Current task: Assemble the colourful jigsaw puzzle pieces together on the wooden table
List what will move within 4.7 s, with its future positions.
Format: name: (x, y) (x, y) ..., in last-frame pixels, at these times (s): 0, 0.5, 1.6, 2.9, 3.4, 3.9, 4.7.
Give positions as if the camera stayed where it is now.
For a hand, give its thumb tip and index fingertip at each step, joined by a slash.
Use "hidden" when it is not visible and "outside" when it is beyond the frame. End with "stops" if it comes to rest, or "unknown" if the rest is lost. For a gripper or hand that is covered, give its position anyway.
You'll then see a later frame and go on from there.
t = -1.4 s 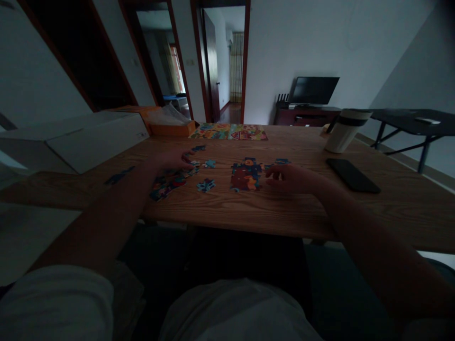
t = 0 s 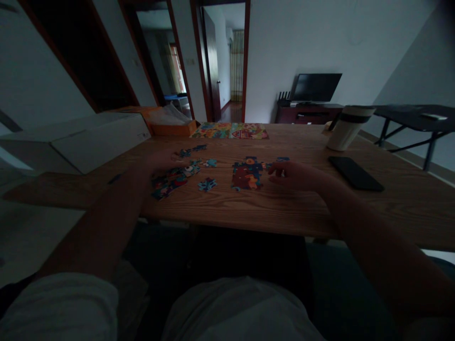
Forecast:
left hand: (190, 163)/(185, 160) (187, 164)/(188, 153) (191, 175)/(187, 170) unknown
right hand: (271, 178)/(270, 178) (271, 179)/(271, 179) (271, 180)/(270, 179) (272, 180)/(271, 180) (273, 180)/(271, 178) (299, 164)/(298, 164) (285, 162)/(284, 165)

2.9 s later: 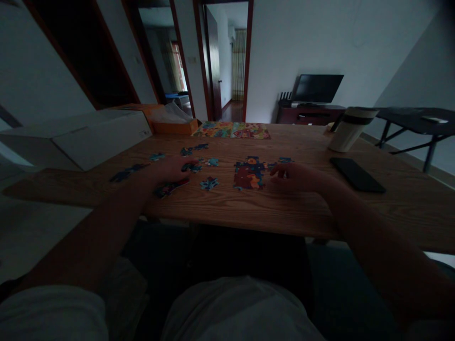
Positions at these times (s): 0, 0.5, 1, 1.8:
right hand: (273, 180)/(273, 180) (275, 180)/(272, 179) (301, 165)/(300, 165) (286, 163)/(285, 165)

